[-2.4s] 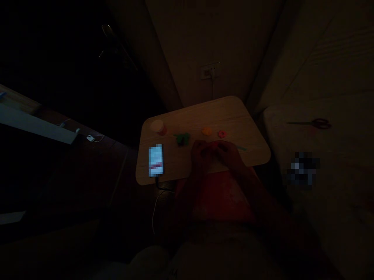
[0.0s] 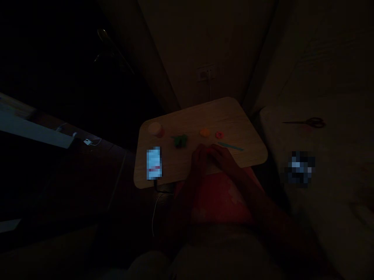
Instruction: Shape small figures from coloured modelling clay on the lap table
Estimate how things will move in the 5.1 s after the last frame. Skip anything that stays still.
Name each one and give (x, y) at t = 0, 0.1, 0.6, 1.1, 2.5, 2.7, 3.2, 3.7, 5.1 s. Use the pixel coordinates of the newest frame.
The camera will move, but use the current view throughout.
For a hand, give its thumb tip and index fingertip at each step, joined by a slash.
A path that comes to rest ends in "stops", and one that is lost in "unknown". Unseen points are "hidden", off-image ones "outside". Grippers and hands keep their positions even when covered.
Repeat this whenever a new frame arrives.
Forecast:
left hand: (205, 148)/(207, 153) (207, 148)/(208, 155) (211, 149)/(209, 157) (211, 149)/(214, 155) (207, 145)/(206, 151) (205, 145)/(202, 147) (209, 146)/(207, 144) (207, 146)/(208, 150) (213, 150)/(210, 157)
right hand: (208, 149)/(212, 157) (209, 148)/(213, 157) (209, 150)/(214, 157) (209, 151)/(214, 158) (210, 149)/(211, 152) (211, 147)/(212, 149) (210, 149)/(210, 148) (209, 149)/(212, 146) (210, 149)/(216, 157)

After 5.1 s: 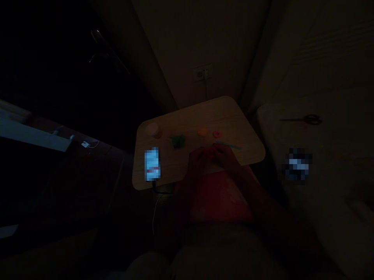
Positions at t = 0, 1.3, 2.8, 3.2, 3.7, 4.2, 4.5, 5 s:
left hand: (210, 150)/(208, 157) (209, 148)/(206, 155) (212, 151)/(214, 144) (210, 153)/(216, 144) (211, 155)/(216, 144) (208, 148)/(212, 146) stops
right hand: (208, 149)/(214, 156) (203, 155)/(209, 157) (208, 149)/(206, 153) (211, 150)/(210, 155) (210, 150)/(210, 158) (206, 152)/(204, 157) (205, 154)/(201, 159) (207, 149)/(204, 156)

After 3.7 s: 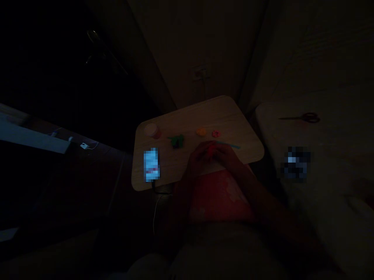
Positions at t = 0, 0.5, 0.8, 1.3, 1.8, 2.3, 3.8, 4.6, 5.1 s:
red modelling clay lump: (212, 149) (207, 147) (203, 148) (206, 149) (209, 147) (208, 149) (210, 148) (204, 149) (204, 150)
left hand: (210, 155)/(215, 144) (207, 148)/(212, 146) (203, 147)/(209, 149) (206, 148)/(211, 148) (210, 151)/(215, 147) (213, 157)/(213, 143) (209, 153)/(214, 146) (208, 150)/(210, 150) (207, 149)/(210, 148)
right hand: (210, 150)/(210, 157) (205, 152)/(203, 156) (204, 154)/(201, 159) (206, 149)/(203, 156) (205, 152)/(203, 153) (206, 151)/(205, 153) (209, 151)/(208, 155) (207, 152)/(205, 156) (207, 152)/(206, 157)

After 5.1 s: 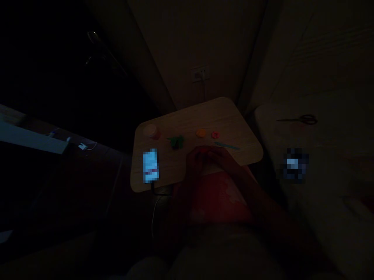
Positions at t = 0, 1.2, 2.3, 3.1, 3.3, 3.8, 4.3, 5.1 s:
red modelling clay lump: (204, 151) (210, 149) (209, 149) (212, 152) (210, 151) (205, 151) stops
left hand: (206, 150)/(209, 150) (213, 158)/(212, 146) (210, 154)/(211, 147) (214, 157)/(217, 148) (212, 156)/(215, 148) (206, 153)/(211, 151) (213, 154)/(212, 144) (211, 152)/(213, 146)
right hand: (206, 153)/(205, 158) (207, 151)/(207, 154) (211, 150)/(208, 152) (211, 153)/(210, 155) (212, 152)/(207, 153) (203, 153)/(199, 153) (206, 151)/(204, 153) (207, 150)/(203, 152)

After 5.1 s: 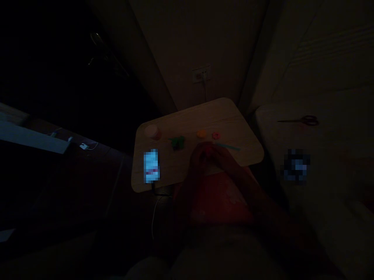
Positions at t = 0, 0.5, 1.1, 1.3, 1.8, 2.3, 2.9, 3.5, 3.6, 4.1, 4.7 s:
red modelling clay lump: (208, 149) (204, 152) (211, 152) (209, 151) (198, 151) (206, 149) (205, 150) (205, 150) (204, 151) (207, 152) (203, 152)
left hand: (211, 152)/(214, 146) (208, 151)/(210, 153) (212, 157)/(214, 146) (213, 156)/(215, 147) (200, 147)/(203, 154) (210, 153)/(211, 147) (206, 151)/(206, 149) (205, 149)/(205, 149) (209, 152)/(205, 146) (211, 155)/(211, 152) (209, 152)/(209, 153)
right hand: (208, 151)/(204, 153) (207, 154)/(203, 154) (210, 149)/(212, 159) (209, 150)/(212, 162) (208, 151)/(209, 164) (207, 149)/(210, 151) (208, 150)/(210, 150) (208, 152)/(209, 152) (208, 150)/(211, 153) (208, 150)/(211, 157) (205, 151)/(208, 157)

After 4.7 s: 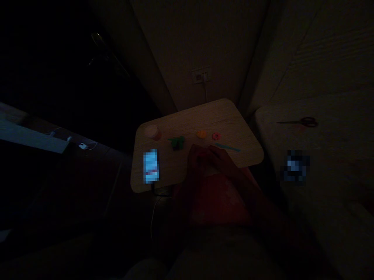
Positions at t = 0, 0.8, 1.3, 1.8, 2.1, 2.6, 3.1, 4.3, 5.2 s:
left hand: (209, 153)/(209, 154) (207, 153)/(207, 153) (205, 150)/(208, 156) (202, 148)/(203, 153) (218, 161)/(210, 149) (205, 152)/(204, 154) stops
right hand: (205, 152)/(208, 158) (209, 148)/(213, 159) (205, 155)/(204, 151) (209, 152)/(210, 156) (211, 148)/(214, 157) (210, 149)/(210, 154) (207, 154)/(207, 152) (210, 152)/(209, 151) (208, 153)/(206, 152)

